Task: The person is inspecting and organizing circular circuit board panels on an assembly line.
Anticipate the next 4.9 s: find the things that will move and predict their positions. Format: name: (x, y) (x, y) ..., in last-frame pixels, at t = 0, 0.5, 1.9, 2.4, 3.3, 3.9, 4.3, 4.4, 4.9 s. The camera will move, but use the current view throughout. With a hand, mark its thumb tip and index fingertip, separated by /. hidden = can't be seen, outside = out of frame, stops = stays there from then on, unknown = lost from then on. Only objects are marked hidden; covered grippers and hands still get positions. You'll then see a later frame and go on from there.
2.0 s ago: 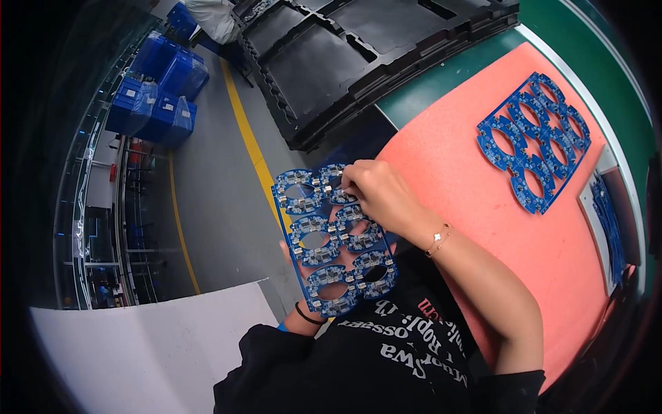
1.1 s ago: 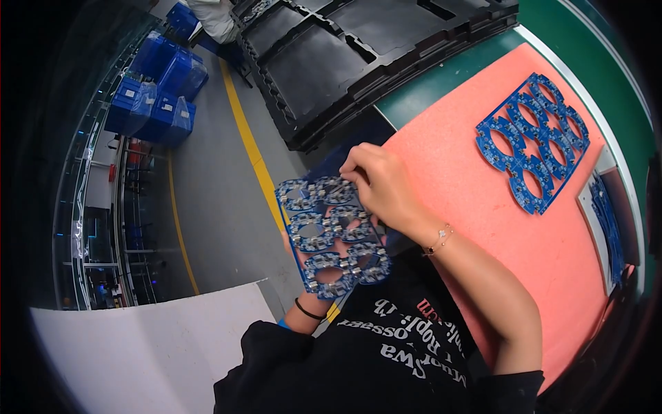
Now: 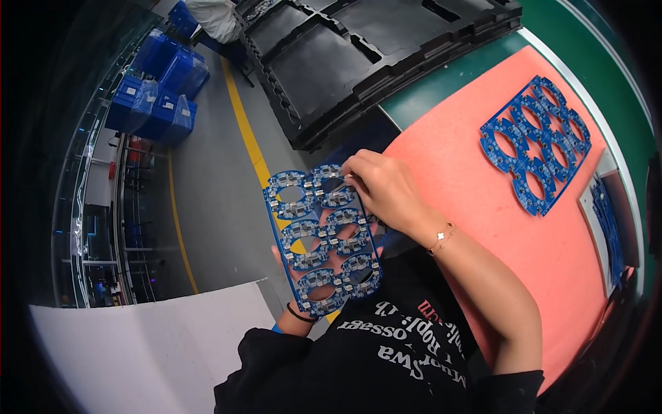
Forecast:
blue six-ring circuit board panel: (323, 239) (320, 237) (318, 243) (268, 128) (311, 85) stops
blue six-ring circuit board panel: (536, 143) (536, 143) (536, 143) (536, 143) (500, 49) (288, 224) (282, 228) (290, 237) (323, 248)
left hand: (271, 237)/(339, 206) (268, 235)/(337, 205) (267, 238)/(334, 212) (197, 130)/(259, 90) (258, 122)/(278, 136) (226, 298)/(245, 199) (229, 256)/(264, 195) (244, 252)/(280, 202) (275, 239)/(309, 212)
right hand: (356, 176)/(356, 174) (356, 177)/(355, 172) (359, 171)/(358, 169) (424, 151)/(427, 124) unknown

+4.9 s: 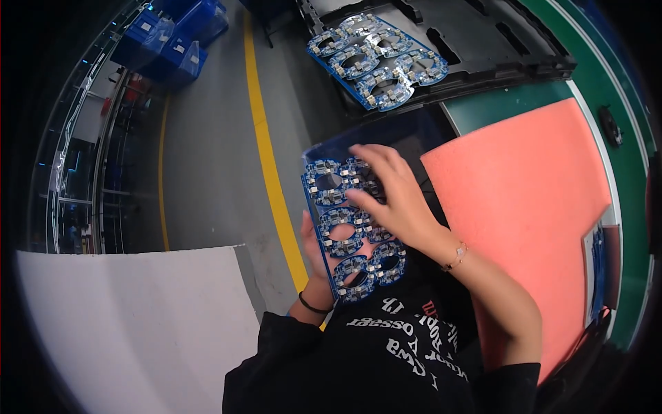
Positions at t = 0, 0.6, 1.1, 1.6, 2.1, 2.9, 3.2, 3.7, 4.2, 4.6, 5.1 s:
blue six-ring circuit board panel: (354, 229) (365, 223) (372, 224) (386, 234) (389, 235) (397, 231) (397, 235) (398, 230) (368, 204) (379, 217) (378, 208)
left hand: (301, 209)/(348, 188) (301, 199)/(359, 174) (315, 196)/(380, 181) (336, 200)/(398, 193) unknown
right hand: (357, 198)/(364, 157) (369, 190)/(384, 158) (375, 196)/(372, 190) (382, 177)/(381, 171) (383, 175)/(384, 169) (381, 172)/(380, 167) (381, 180)/(382, 177) (378, 174)/(379, 172) (318, 273)/(316, 262) (281, 410)/(274, 387) outside

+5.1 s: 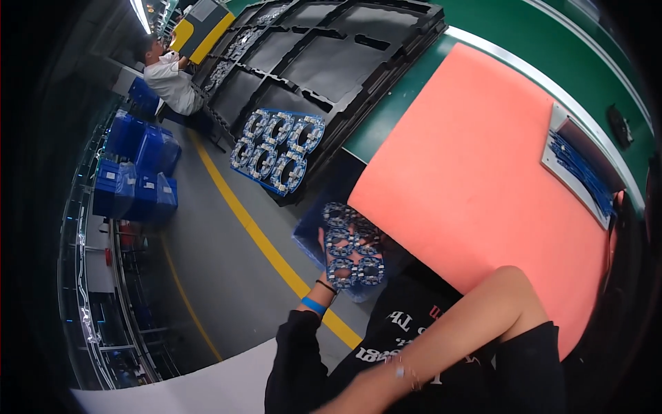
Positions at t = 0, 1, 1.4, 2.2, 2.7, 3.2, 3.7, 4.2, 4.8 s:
blue six-ring circuit board panel: (353, 246) (344, 270) (345, 269) (349, 269) (344, 271) stops
left hand: (318, 228)/(358, 218) (300, 268)/(338, 238) (297, 267)/(336, 233) (298, 271)/(341, 233) (293, 271)/(337, 234) (290, 269)/(336, 233) unknown
right hand: outside (328, 237)/(326, 233) (330, 234)/(328, 231) (327, 220)/(324, 216) (343, 220)/(338, 215) (338, 228)/(335, 227) (333, 224)/(331, 222) (338, 229)/(336, 229) (332, 227)/(329, 224)

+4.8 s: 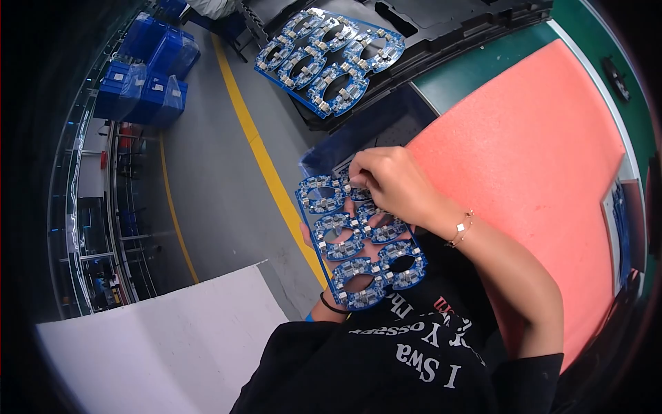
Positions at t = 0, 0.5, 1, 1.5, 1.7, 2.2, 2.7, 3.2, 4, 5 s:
blue six-ring circuit board panel: (362, 238) (359, 236) (353, 236) (345, 237) (343, 235) (346, 236) (342, 230) (331, 217) (327, 217) (347, 213)
left hand: (299, 225)/(359, 192) (302, 224)/(362, 189) (300, 225)/(362, 184) (282, 229)/(346, 183) (276, 230)/(341, 181) (286, 230)/(349, 187) (283, 226)/(340, 186) (265, 221)/(305, 179) (259, 222)/(310, 173) (285, 210)/(329, 175)
right hand: (364, 180)/(363, 176) (363, 187)/(362, 182) (363, 166)/(360, 159) (373, 174)/(369, 170) (369, 165)/(365, 164) (373, 166)/(370, 162) (364, 200)/(360, 193) (358, 205)/(353, 200) (371, 197)/(366, 187) (360, 202)/(354, 195)

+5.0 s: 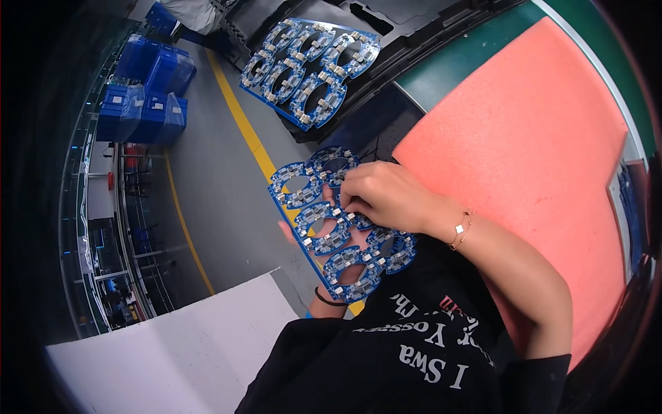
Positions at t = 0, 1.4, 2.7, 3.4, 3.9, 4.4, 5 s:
blue six-ring circuit board panel: (342, 221) (345, 219) (355, 214) (363, 214) (357, 212) (353, 205) (336, 205)
left hand: (280, 223)/(321, 185) (281, 222)/(323, 186) (301, 214)/(334, 185) (307, 216)/(341, 188) (306, 206)/(339, 181) (303, 208)/(336, 184) (289, 201)/(312, 171)
right hand: (354, 209)/(347, 203) (352, 204)/(346, 199) (339, 212)/(337, 205) (341, 207)/(344, 201) (343, 221)/(346, 216) (345, 218)/(344, 213) (348, 228)/(346, 217)

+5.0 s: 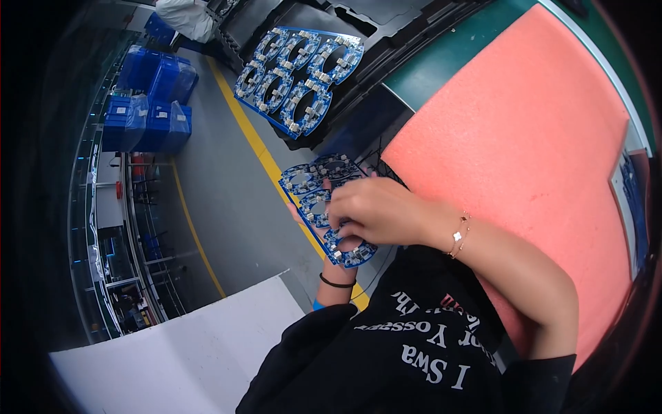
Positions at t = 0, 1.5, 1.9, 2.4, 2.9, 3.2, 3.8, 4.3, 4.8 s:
blue six-ring circuit board panel: (335, 206) (336, 200) (326, 202) (328, 203) (322, 200) (332, 203) (329, 201) (321, 207) (316, 210)
left hand: (289, 203)/(313, 173) (286, 202)/(320, 174) (276, 207)/(303, 174) (277, 207)/(304, 175) (273, 212)/(305, 175) (277, 205)/(310, 176) (276, 210)/(313, 172) (271, 212)/(297, 176) (264, 220)/(289, 179)
right hand: (346, 228)/(343, 218) (343, 237)/(342, 231) (357, 224)/(351, 217) (356, 218)/(353, 214) (347, 216)/(342, 212) (339, 229)/(327, 220) (336, 227)/(330, 222) (359, 227)/(358, 222) (349, 222)/(343, 213)

